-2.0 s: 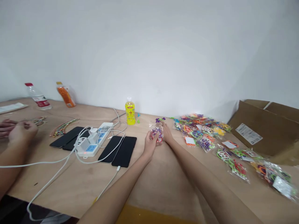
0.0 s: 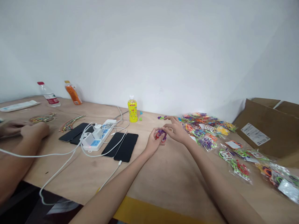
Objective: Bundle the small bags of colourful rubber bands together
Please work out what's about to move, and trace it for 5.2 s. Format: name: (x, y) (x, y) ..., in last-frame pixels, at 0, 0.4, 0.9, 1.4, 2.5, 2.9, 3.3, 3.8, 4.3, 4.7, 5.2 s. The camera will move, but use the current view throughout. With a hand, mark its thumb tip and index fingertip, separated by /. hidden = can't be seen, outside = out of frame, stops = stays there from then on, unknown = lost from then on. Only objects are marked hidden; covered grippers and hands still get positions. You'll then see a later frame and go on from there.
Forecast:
bag of purple, red and white bands: (161, 135) (161, 139) (162, 137) (164, 138) (165, 139) (165, 140) (177, 130) (208, 141) stops
bag of green and red bands: (242, 170) (242, 170) (242, 170) (242, 170) (242, 170) (242, 170) (242, 170) (245, 168) (188, 161) (169, 142) (162, 129)
left hand: (166, 133)/(162, 130) (160, 129)/(159, 129) (161, 131)/(158, 130) (160, 131)/(159, 130) (158, 132)/(158, 134) (164, 135)/(157, 132) (167, 138)/(161, 132) (173, 145)/(172, 144) (184, 162)/(184, 147) (171, 146)/(169, 135) (165, 132)/(162, 130)
right hand: (163, 128)/(162, 130) (163, 129)/(164, 129) (165, 131)/(166, 130) (167, 130)/(165, 130) (167, 130)/(166, 131) (166, 134)/(165, 133) (182, 125)/(182, 124) (236, 166)/(235, 161) (187, 168)/(188, 154) (177, 143)/(177, 139) (169, 134)/(167, 132)

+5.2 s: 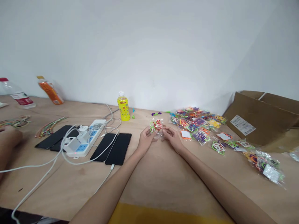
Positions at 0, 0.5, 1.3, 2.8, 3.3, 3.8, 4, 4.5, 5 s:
bag of green and red bands: (156, 128) (148, 122) (150, 122) (153, 127) (154, 128) (158, 128) (168, 127) hidden hidden
bag of green and purple bands with white label: (272, 173) (272, 173) (272, 173) (272, 173) (272, 173) (272, 173) (272, 173) (236, 164) (200, 156)
small green plastic clip: (156, 113) (158, 116) (159, 120) (155, 122) hidden hidden hidden hidden hidden
left hand: (159, 131)/(157, 128) (154, 128)/(151, 124) (154, 125)/(152, 124) (152, 125)/(152, 126) (148, 126)/(147, 127) (154, 128)/(148, 129) (159, 130)/(152, 128) (165, 138)/(163, 139) (172, 148)/(170, 137)
right hand: (163, 132)/(162, 130) (156, 119)/(153, 115) (159, 119)/(157, 120) (154, 124)/(155, 122) (158, 123)/(157, 124) (158, 126)/(158, 125) (171, 121)/(172, 121) (244, 155)/(245, 151) (204, 177)/(199, 158)

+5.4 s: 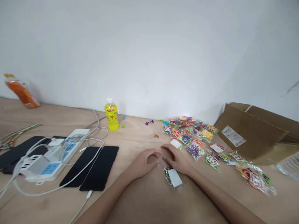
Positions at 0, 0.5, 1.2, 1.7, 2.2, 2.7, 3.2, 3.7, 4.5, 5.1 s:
bag of green and purple bands with white label: (173, 177) (151, 161) (155, 161) (147, 149) (148, 151) (153, 152) (150, 154) (151, 149) (151, 151) (150, 152)
small purple plastic clip: (147, 123) (151, 129) (157, 140) (160, 139) (150, 146) (152, 147) (156, 144) (151, 148) (151, 147) hidden
left hand: (158, 162)/(161, 155) (154, 168)/(153, 144) (151, 156)/(148, 157) (147, 141)/(142, 138) (151, 144)/(153, 138) (156, 155)/(153, 137) (153, 149)/(150, 137) (155, 154)/(150, 137) (151, 145)/(146, 140) (149, 143)/(147, 140)
right hand: (164, 157)/(161, 147) (147, 129)/(145, 126) (158, 141)/(157, 143) (156, 140)/(158, 141) (155, 148)/(148, 146) (156, 146)/(151, 146) (156, 147)/(153, 145) (155, 148)/(153, 149) (155, 148)/(152, 145) (155, 143)/(156, 144)

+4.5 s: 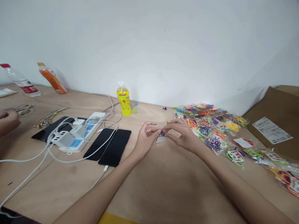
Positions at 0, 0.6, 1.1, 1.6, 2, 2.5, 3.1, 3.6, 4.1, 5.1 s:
bag of green and purple bands with white label: (161, 136) (160, 138) (166, 140) (167, 139) (167, 139) (174, 141) (216, 138) stops
bag of orange, purple and white bands: (290, 182) (290, 182) (290, 182) (290, 182) (290, 182) (290, 182) (290, 182) (296, 190) (201, 163) (154, 129)
bag of white, red and green bands: hidden hidden hidden hidden hidden hidden hidden hidden (224, 157) (233, 164)
bag of dark and yellow bands with white label: hidden hidden hidden hidden hidden hidden hidden hidden (236, 170) (217, 163)
bag of green and white bands: hidden hidden hidden hidden hidden hidden hidden outside (239, 158) (235, 163)
left hand: (162, 131)/(156, 125) (160, 129)/(158, 126) (160, 131)/(159, 131) (159, 135)/(158, 135) (162, 133)/(156, 128) (169, 138)/(162, 130) (170, 141)/(168, 137) (172, 143)/(170, 144) (184, 171)/(184, 148) (157, 126)/(156, 124)
right hand: (166, 134)/(163, 131) (166, 129)/(167, 131) (171, 129)/(167, 130) (169, 131)/(168, 130) (168, 131)/(167, 129) (169, 130)/(170, 132) (275, 149)/(276, 149) (298, 213)/(295, 198) (202, 189)/(198, 171) (163, 132)/(159, 124)

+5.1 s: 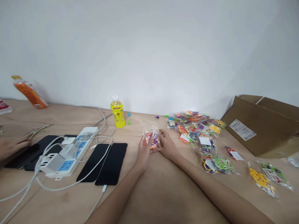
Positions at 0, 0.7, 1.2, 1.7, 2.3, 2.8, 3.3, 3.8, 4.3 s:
bag of orange, purple and white bands: (152, 139) (148, 140) (153, 141) (160, 143) (161, 148) (161, 151) (156, 150) (158, 148) (161, 146)
small purple plastic clip: (157, 117) (160, 118) (161, 128) (165, 136) hidden hidden hidden hidden hidden
left hand: (155, 136)/(153, 134) (154, 137)/(151, 136) (159, 141)/(152, 133) (165, 145)/(158, 135) (161, 142)/(163, 144) (159, 141)/(164, 148) (154, 139)/(165, 147) (157, 140)/(154, 138) (156, 141)/(154, 140)
right hand: (159, 142)/(155, 134) (162, 121)/(160, 119) (168, 131)/(164, 131) (168, 139)/(167, 136) (165, 141)/(164, 139) (166, 135)/(163, 137) (160, 142)/(157, 136) (161, 138)/(162, 139) (165, 136)/(162, 137)

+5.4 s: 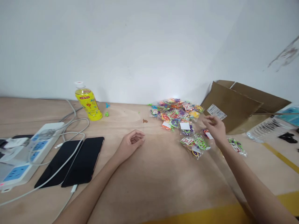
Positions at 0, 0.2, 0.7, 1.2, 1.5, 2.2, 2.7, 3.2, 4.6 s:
bag of white, red and green bands: (188, 142) (188, 142) (161, 140) (161, 142) (158, 139) (144, 132) (142, 132) (143, 134) (140, 143)
bag of dark and yellow bands with white label: (196, 151) (196, 151) (165, 150) (167, 152) (162, 151) (164, 144) (173, 144) (173, 144) hidden
bag of green and white bands: (200, 142) (200, 142) (172, 145) (175, 145) (170, 141) (173, 141) (182, 143) stops
small blue plastic clip: (154, 107) (154, 107) (154, 107) (154, 107) (154, 107) (154, 107) (154, 107) (153, 109) (140, 131)
left hand: (146, 139)/(144, 137) (153, 149)/(153, 146) (159, 147)/(162, 142) (154, 146)/(156, 146) (150, 142)/(152, 143) (137, 133)/(137, 134) (143, 140)/(138, 140) (135, 137)/(134, 135) (131, 134)/(137, 138)
right hand: (203, 120)/(204, 118) (214, 145)/(213, 143) (180, 159)/(174, 149) (182, 158)/(179, 145) (169, 165)/(161, 155) (167, 159)/(163, 152) (156, 152)/(149, 149) (156, 112)/(152, 110) (143, 131)/(139, 131)

